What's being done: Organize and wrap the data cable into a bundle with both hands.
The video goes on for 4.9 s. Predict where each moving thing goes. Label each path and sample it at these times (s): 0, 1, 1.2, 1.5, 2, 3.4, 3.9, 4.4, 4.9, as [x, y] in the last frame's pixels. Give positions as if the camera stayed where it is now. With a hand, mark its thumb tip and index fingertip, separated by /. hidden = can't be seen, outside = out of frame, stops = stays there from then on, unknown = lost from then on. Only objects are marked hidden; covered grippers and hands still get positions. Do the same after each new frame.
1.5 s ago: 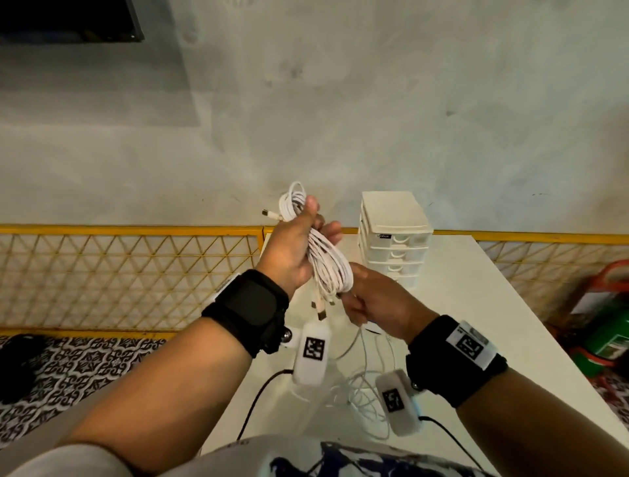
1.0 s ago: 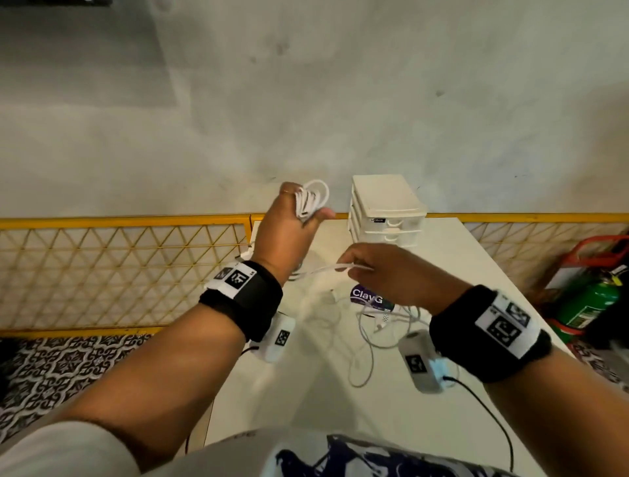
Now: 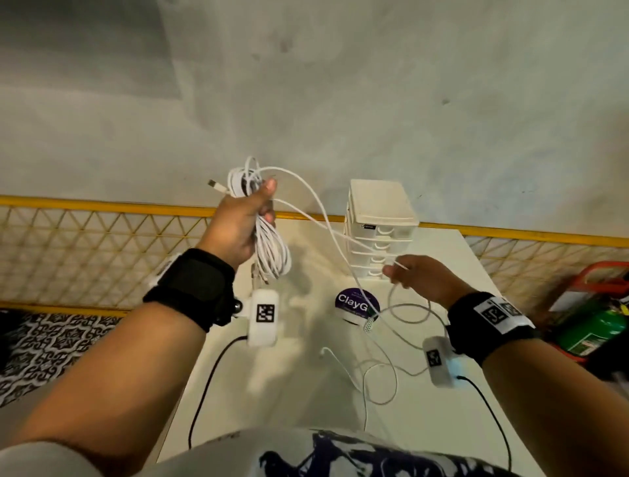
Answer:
white data cable bundle: [261, 224] [301, 270] [304, 265] [300, 251] [260, 230] [285, 226] [278, 216] [306, 270] [318, 279]
left hand: [274, 183]/[266, 191] [343, 252]/[326, 263] [327, 225]/[327, 250] [289, 199]/[305, 221] [252, 174]/[232, 175] [265, 179]/[280, 190] [287, 195]/[269, 187] [323, 235]/[325, 232] [350, 247]/[352, 256]
right hand: [381, 266]/[395, 281] [358, 175]/[331, 199] [341, 195]/[323, 192] [318, 242]/[313, 205] [328, 316]/[320, 327] [324, 293]/[323, 300] [324, 284]/[323, 290] [332, 225]/[340, 226] [325, 202]/[343, 205]

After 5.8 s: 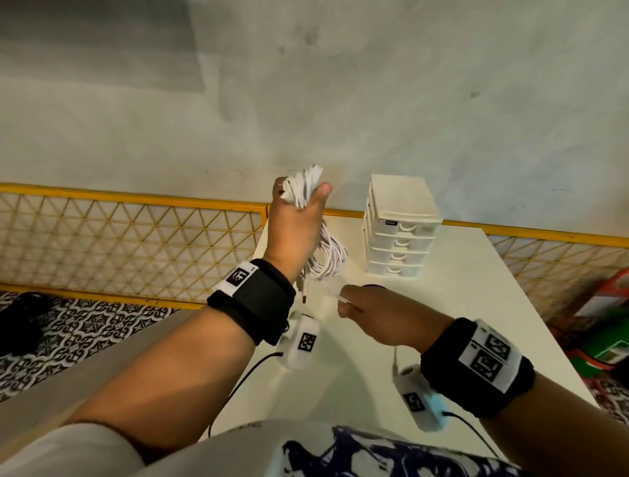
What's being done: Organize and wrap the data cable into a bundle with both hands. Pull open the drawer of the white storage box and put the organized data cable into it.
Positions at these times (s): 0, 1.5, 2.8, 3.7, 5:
white data cable bundle: [318, 234] [318, 266] [358, 261] [409, 282] [448, 266]
left hand: [323, 181]/[312, 185] [308, 214]/[299, 241] [373, 240]/[376, 249] [414, 245]/[414, 261] [407, 247]/[411, 246]
right hand: [347, 308]/[345, 319] [332, 279]/[323, 245] [342, 302]/[378, 225] [430, 308]/[427, 293] [453, 282]/[455, 278]

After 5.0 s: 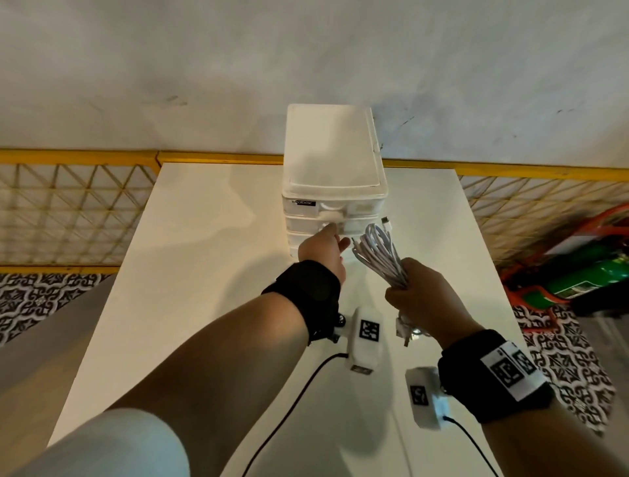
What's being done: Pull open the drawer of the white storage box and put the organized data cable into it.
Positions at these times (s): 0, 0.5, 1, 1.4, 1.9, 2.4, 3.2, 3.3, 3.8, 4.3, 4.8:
white data cable bundle: [390, 268] [390, 268] [386, 234] [358, 243] [320, 240] [326, 245] [333, 248] [329, 244] [332, 231] [328, 230] [331, 255]
translucent plastic drawer: [332, 224] [333, 219] [330, 259] [332, 291] [311, 289] [324, 285] [327, 283] [327, 283] [323, 277] stops
left hand: [336, 232]/[340, 233] [337, 216]/[343, 223] [341, 291]/[330, 298] [320, 338]/[321, 315] [306, 329]/[316, 330] [329, 311]/[331, 296] [312, 239]/[321, 228] [302, 252]/[311, 221] [294, 262]/[293, 260] [309, 242]/[310, 208] [317, 234]/[319, 235]
right hand: [395, 293]/[398, 286] [394, 293]/[397, 285] [392, 262]/[398, 251] [369, 271]/[372, 257] [340, 262]/[348, 241] [342, 270]/[351, 264] [343, 265]/[333, 235] [346, 263]/[337, 240] [349, 246]/[350, 238] [339, 241]/[345, 225] [327, 227]/[341, 225]

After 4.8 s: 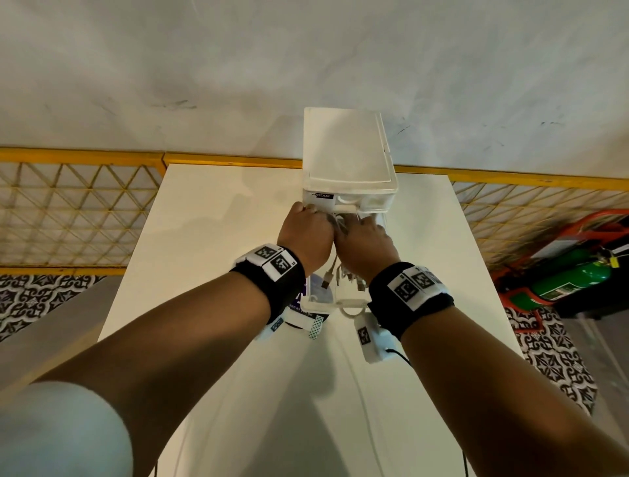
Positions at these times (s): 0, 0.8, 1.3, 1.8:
white data cable bundle: [336, 251] [344, 240] [341, 226] [342, 228]
translucent plastic drawer: [334, 273] [333, 266] [332, 240] [335, 240]
left hand: [324, 231]/[326, 232] [322, 193]/[346, 165] [324, 192]/[342, 164] [339, 214]/[341, 164]
right hand: [333, 224]/[345, 224] [347, 305]/[341, 243] [345, 273]/[342, 229] [348, 260]/[348, 228]

